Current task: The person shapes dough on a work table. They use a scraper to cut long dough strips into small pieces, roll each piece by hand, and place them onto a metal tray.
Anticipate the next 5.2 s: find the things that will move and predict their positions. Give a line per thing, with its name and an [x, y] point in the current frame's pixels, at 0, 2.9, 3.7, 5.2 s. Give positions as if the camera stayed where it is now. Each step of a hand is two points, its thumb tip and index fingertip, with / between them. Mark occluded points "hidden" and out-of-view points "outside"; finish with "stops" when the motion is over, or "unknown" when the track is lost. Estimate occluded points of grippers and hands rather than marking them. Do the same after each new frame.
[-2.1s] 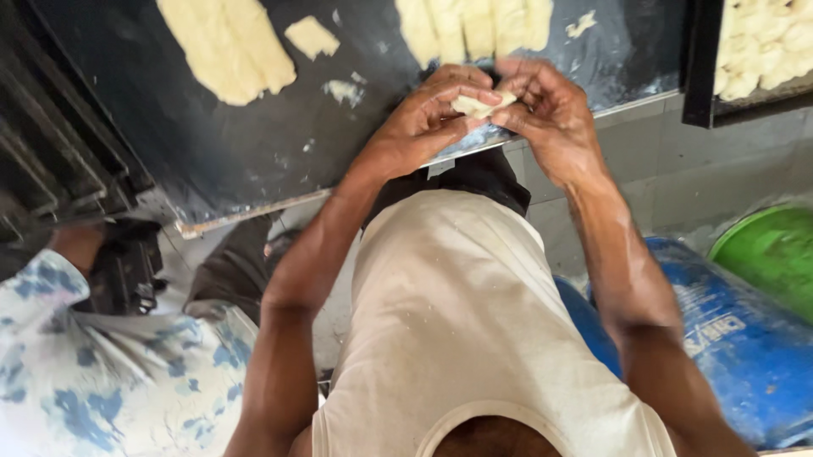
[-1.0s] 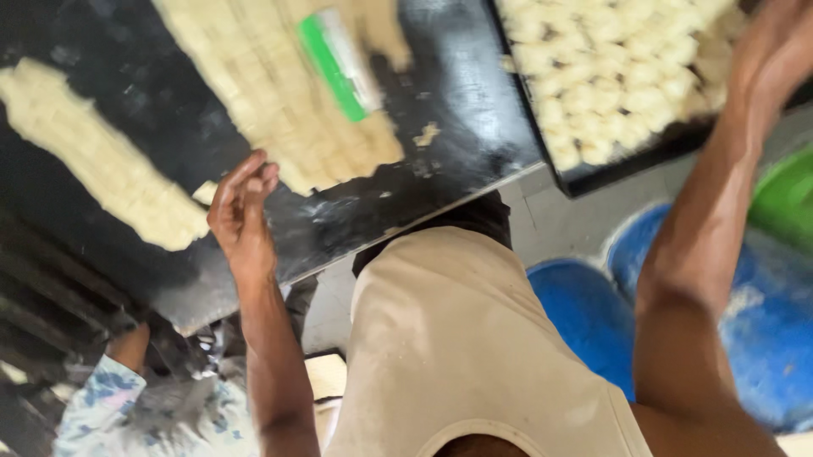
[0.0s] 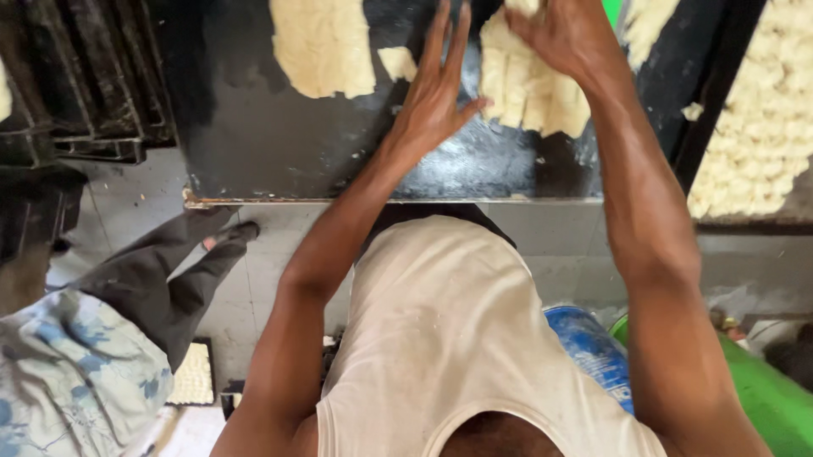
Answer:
green-handled dough scraper: [612, 13] [505, 120] [512, 122] [669, 110]
small dough piece: hidden hidden [362, 164] [475, 135]
left hand: [483, 107]/[464, 23] [377, 188]/[363, 141] [351, 169]/[356, 137] [487, 143]/[482, 114]

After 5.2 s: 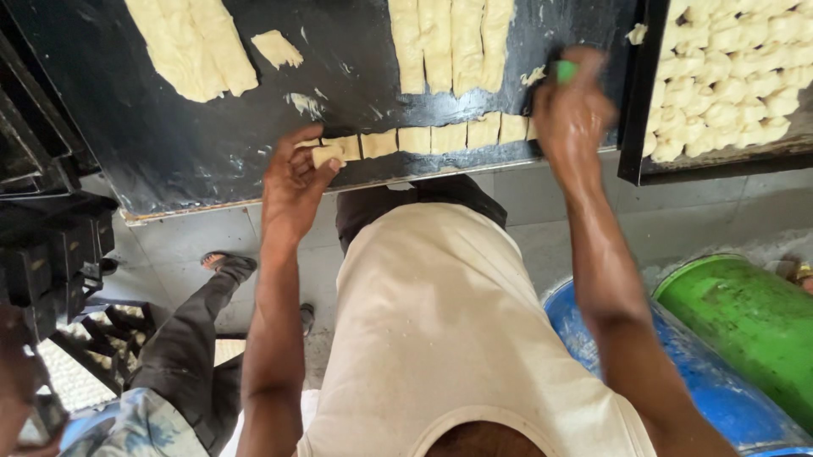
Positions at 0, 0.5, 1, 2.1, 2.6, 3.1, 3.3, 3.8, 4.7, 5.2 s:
green-handled dough scraper: [565, 71] hidden hidden hidden [440, 1] stops
small dough piece: [327, 156] [361, 143] [342, 126] [416, 175] [609, 113] hidden hidden hidden hidden hidden
small dough piece: hidden hidden hidden hidden hidden [489, 122] [466, 123] [346, 122] [501, 164] [745, 135]
left hand: [342, 161]/[329, 133] [369, 152]/[370, 126] [347, 139]/[352, 112] [414, 186]/[425, 156] [571, 125]/[604, 106] [473, 129]/[489, 97] [460, 144]/[479, 124] [345, 128]/[351, 102] [494, 170]/[514, 142] [640, 133]/[686, 111]
right hand: [578, 66]/[598, 39] [555, 120]/[551, 100] [568, 68]/[555, 46] [420, 180]/[419, 167] [620, 116]/[638, 102] [668, 94]/[673, 92] [496, 159]/[503, 145] [388, 132]/[382, 107] [510, 173]/[516, 161] [697, 138]/[706, 126]

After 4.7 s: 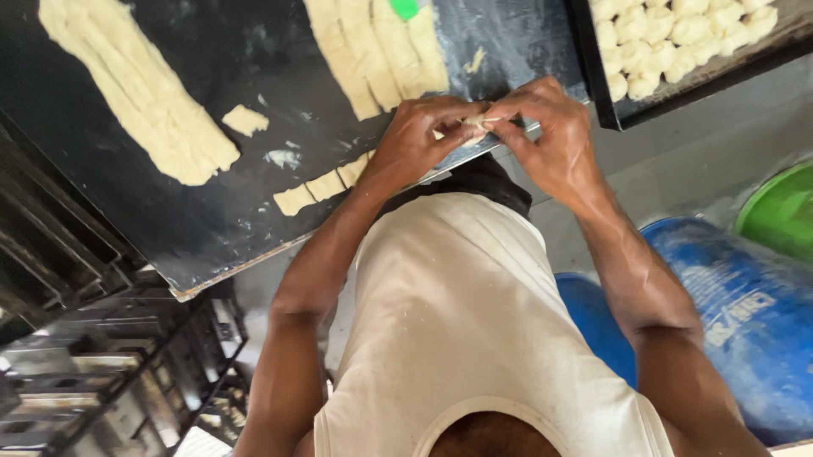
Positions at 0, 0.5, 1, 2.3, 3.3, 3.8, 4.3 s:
small dough piece: [478, 124] outside hidden hidden hidden hidden hidden
small dough piece: hidden hidden [451, 117] [311, 141] [501, 120] hidden hidden
small dough piece: hidden hidden hidden [331, 174] hidden hidden [360, 141]
left hand: [475, 133]/[487, 97] [614, 41]/outside [409, 127]/[406, 103] [315, 141]/[314, 107] [492, 113]/[506, 104] outside [357, 158]/[370, 131]
right hand: [488, 131]/[489, 116] [701, 24]/[705, 6] unknown

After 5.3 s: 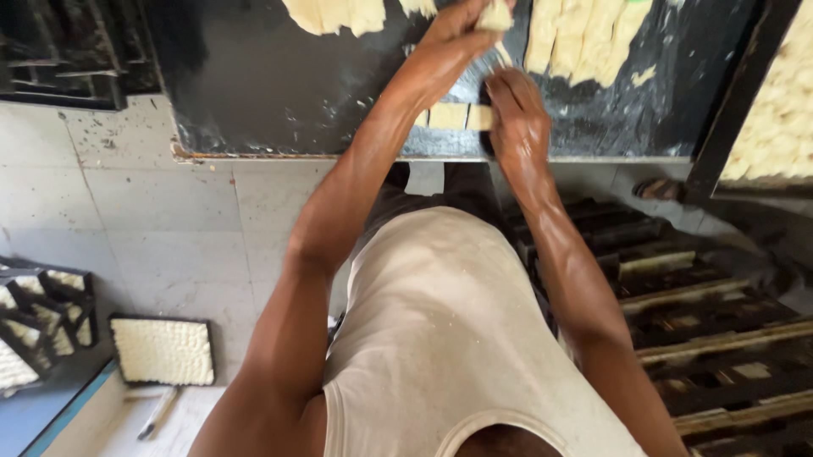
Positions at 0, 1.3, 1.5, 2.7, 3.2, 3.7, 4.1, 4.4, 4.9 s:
small dough piece: [494, 15] [567, 105] [598, 104] hidden hidden hidden hidden hidden hidden
small dough piece: [395, 115] [395, 115] [395, 115] [395, 115] [350, 85] [420, 86] [475, 87] [478, 103] [509, 119]
left hand: [499, 32]/[501, 18] [559, 119]/[574, 82] [590, 110]/[599, 94] [470, 110]/[474, 72] [341, 77]/[335, 35] outside [473, 82]/[479, 61] [498, 90]/[513, 74] [566, 104]/[577, 77]
right hand: [500, 96]/[492, 81] [577, 100]/[584, 83] [599, 133]/[619, 107] unknown

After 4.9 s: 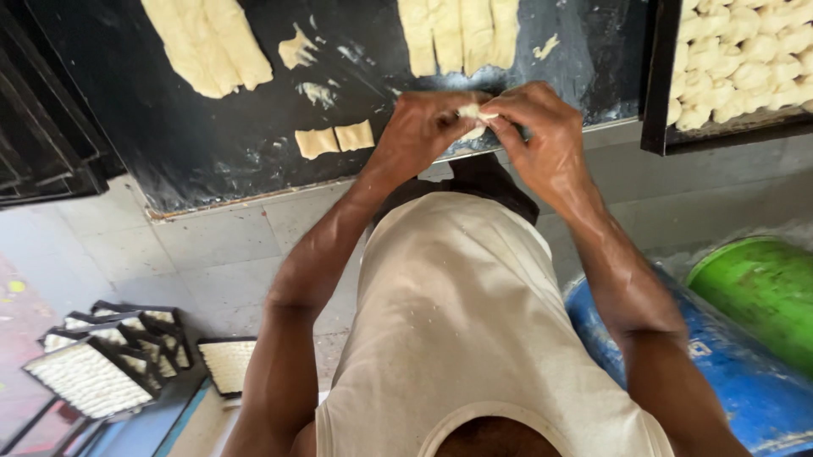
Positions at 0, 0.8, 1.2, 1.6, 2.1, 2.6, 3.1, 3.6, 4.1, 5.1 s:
small dough piece: [354, 136] [352, 124] [351, 118] [370, 124] [471, 152] [455, 157] [574, 87] hidden hidden hidden
small dough piece: [316, 142] [316, 142] [316, 142] [316, 142] [316, 142] [316, 142] [316, 142] [316, 142] [325, 132] [451, 162]
left hand: [478, 125]/[485, 93] outside [380, 111]/[374, 85] [353, 118]/[361, 95] [459, 151]/[469, 134] [447, 156]/[463, 137] [581, 80]/[590, 71] outside [325, 128]/[324, 110] [450, 173]/[464, 154]

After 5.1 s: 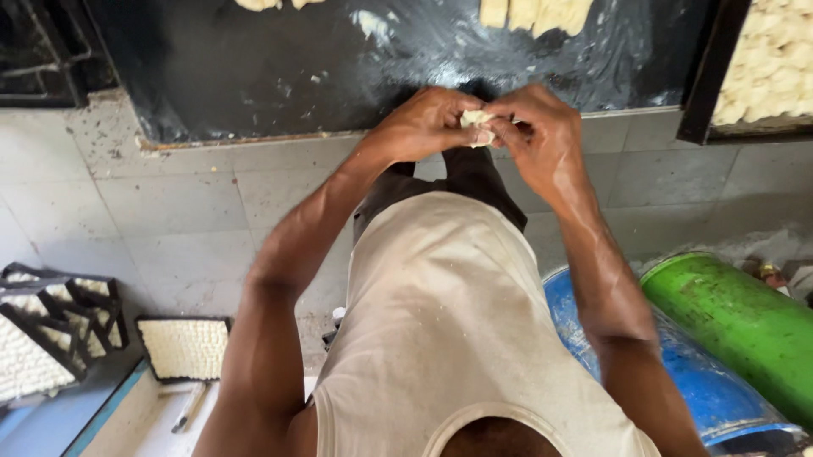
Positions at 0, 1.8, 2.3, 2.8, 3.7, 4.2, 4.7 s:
long dough strip: hidden hidden hidden outside [461, 107] [460, 130] [429, 132]
left hand: [479, 135]/[496, 116] [323, 48]/[323, 28] [174, 104]/[166, 77] [288, 11]/outside [554, 110]/[587, 42] [400, 144]/[388, 110] [312, 156]/[310, 117]
right hand: [492, 121]/[491, 107] outside unknown

